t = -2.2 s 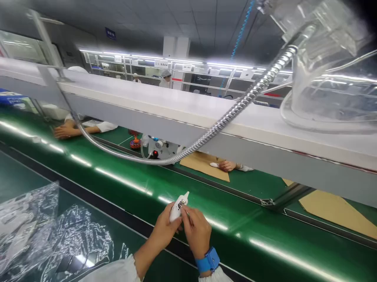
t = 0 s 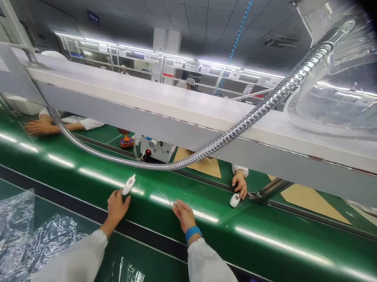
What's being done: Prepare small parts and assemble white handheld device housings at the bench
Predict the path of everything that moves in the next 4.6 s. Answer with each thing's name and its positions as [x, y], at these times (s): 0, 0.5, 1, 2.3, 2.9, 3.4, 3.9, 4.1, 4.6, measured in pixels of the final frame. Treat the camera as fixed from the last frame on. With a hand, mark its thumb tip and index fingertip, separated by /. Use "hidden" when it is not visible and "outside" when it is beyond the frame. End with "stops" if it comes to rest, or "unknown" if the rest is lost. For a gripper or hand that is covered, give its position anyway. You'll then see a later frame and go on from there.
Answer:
white handheld device housing: [128, 185] [83, 165] stops
white handheld device housing: [235, 201] [229, 196] [200, 194] outside outside [131, 279] [121, 259] [146, 215] [62, 227]
right hand: [178, 201]/[176, 201] [227, 198]/[229, 200] [197, 199]/[198, 201] [151, 262]/[141, 257] [152, 265]/[143, 261] [147, 261]/[145, 242] [144, 230]/[145, 227] [154, 200]/[153, 201] outside

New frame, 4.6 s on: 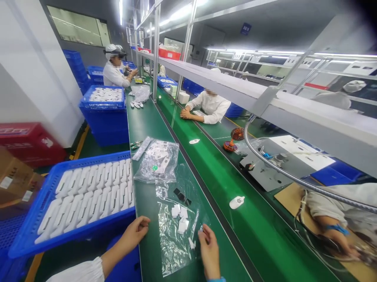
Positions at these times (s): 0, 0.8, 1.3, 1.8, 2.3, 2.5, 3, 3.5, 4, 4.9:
clear bag of white panels: [159, 161] [159, 161] [159, 161] [159, 161] [153, 151] [155, 152] [155, 156] stops
small clear plastic lens: [192, 244] [191, 240] [191, 215] [152, 184] hidden hidden hidden hidden hidden hidden
left hand: [148, 228]/[150, 222] [178, 216]/[182, 204] [181, 221]/[184, 209] [141, 179]/[146, 171] [145, 155]/[144, 143] [142, 158]/[142, 149] [143, 206]/[148, 197] [154, 202]/[157, 193] [168, 197]/[169, 191] [148, 195]/[151, 185]
right hand: [201, 228]/[203, 225] [190, 239]/[193, 240] [187, 210]/[187, 210] [153, 179]/[153, 180] [157, 154]/[159, 153] [179, 181]/[180, 180] [171, 211]/[188, 207] [171, 207]/[177, 205] [172, 209]/[176, 207] [166, 209]/[174, 207]

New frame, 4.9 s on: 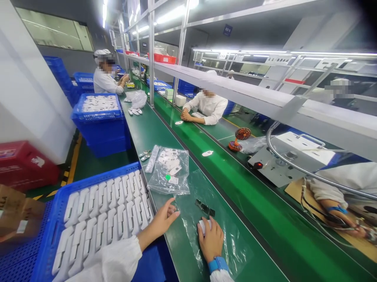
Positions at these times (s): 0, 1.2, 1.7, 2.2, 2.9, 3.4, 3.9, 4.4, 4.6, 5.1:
small clear plastic lens: hidden hidden [204, 253] outside outside outside outside outside hidden hidden
clear lenses wrapped in plastic film: [153, 158] [153, 156] [160, 173] outside outside outside outside [207, 245] [204, 248] outside
left hand: [178, 212]/[176, 199] [153, 161]/[151, 158] [153, 184]/[156, 182] outside outside outside outside outside/[212, 255] outside/[209, 259] outside

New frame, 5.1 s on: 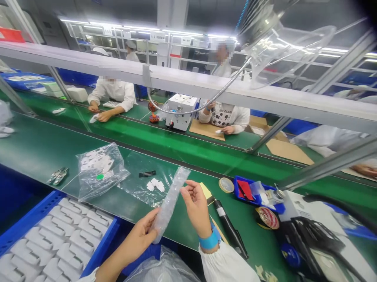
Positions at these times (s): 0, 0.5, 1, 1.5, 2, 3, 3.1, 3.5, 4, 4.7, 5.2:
clear lenses wrapped in plastic film: [171, 204] [174, 213] [182, 220] [176, 223] [175, 219] [179, 201] [179, 198] [174, 213] [181, 202] [165, 218] [169, 218]
left hand: [164, 229]/[166, 207] [176, 216]/[179, 197] [169, 197]/[178, 201] [179, 206]/[182, 205] [172, 195]/[174, 197] [187, 208]/[178, 195] [185, 206]/[175, 192] [174, 212]/[179, 202] [183, 215]/[182, 203] [169, 204]/[173, 204] [169, 204]/[171, 199]
right hand: [183, 187]/[184, 183] [183, 197]/[183, 203] [187, 198]/[188, 201] [191, 196]/[191, 198] [181, 211]/[183, 218] [184, 225]/[188, 230] [185, 225]/[189, 233] [201, 218]/[205, 221] [188, 193]/[191, 188] [211, 191]/[204, 196] [194, 202]/[187, 199]

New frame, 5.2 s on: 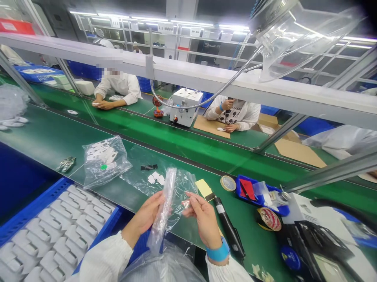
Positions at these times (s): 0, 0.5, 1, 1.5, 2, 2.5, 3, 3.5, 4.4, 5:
clear lenses wrapped in plastic film: [165, 209] [165, 215] [159, 215] [152, 217] [142, 218] [131, 214] [128, 215] [132, 208] [174, 195] [196, 205]
left hand: [165, 196]/[169, 192] [167, 201]/[171, 194] [160, 199]/[159, 195] [147, 197]/[150, 193] [128, 200]/[131, 195] [119, 200]/[122, 199] [115, 199]/[118, 197] [132, 194]/[135, 191] [179, 178]/[179, 178] [195, 181]/[199, 181]
right hand: [190, 196]/[184, 193] [198, 193]/[186, 195] [197, 192]/[190, 188] [196, 187]/[190, 184] [183, 189]/[178, 188] [171, 189]/[169, 190] [166, 198]/[168, 195] [191, 200]/[195, 200] [207, 202]/[208, 197] [279, 222]/[275, 217]

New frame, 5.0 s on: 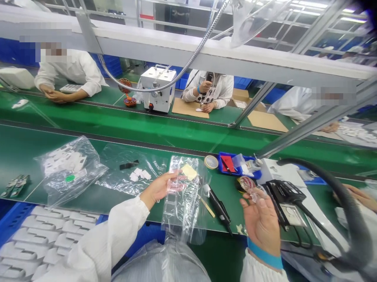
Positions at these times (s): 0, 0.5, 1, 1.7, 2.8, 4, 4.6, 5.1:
clear lenses wrapped in plastic film: [181, 197] [172, 195] [172, 196] [169, 195] [168, 192] [176, 201] [159, 193] [153, 193]
left hand: [178, 173]/[182, 172] [171, 185]/[169, 179] [175, 197]/[173, 193] [165, 189]/[164, 187] [173, 196]/[174, 191] [177, 218]/[176, 198] [152, 201]/[154, 194] [141, 195]/[150, 194]
right hand: [258, 197]/[253, 192] [182, 197]/[180, 196] [181, 197]/[179, 195] [178, 197]/[176, 195] [167, 195]/[168, 192] [208, 209]/[210, 212] [156, 186]/[159, 190] [139, 188]/[141, 188]

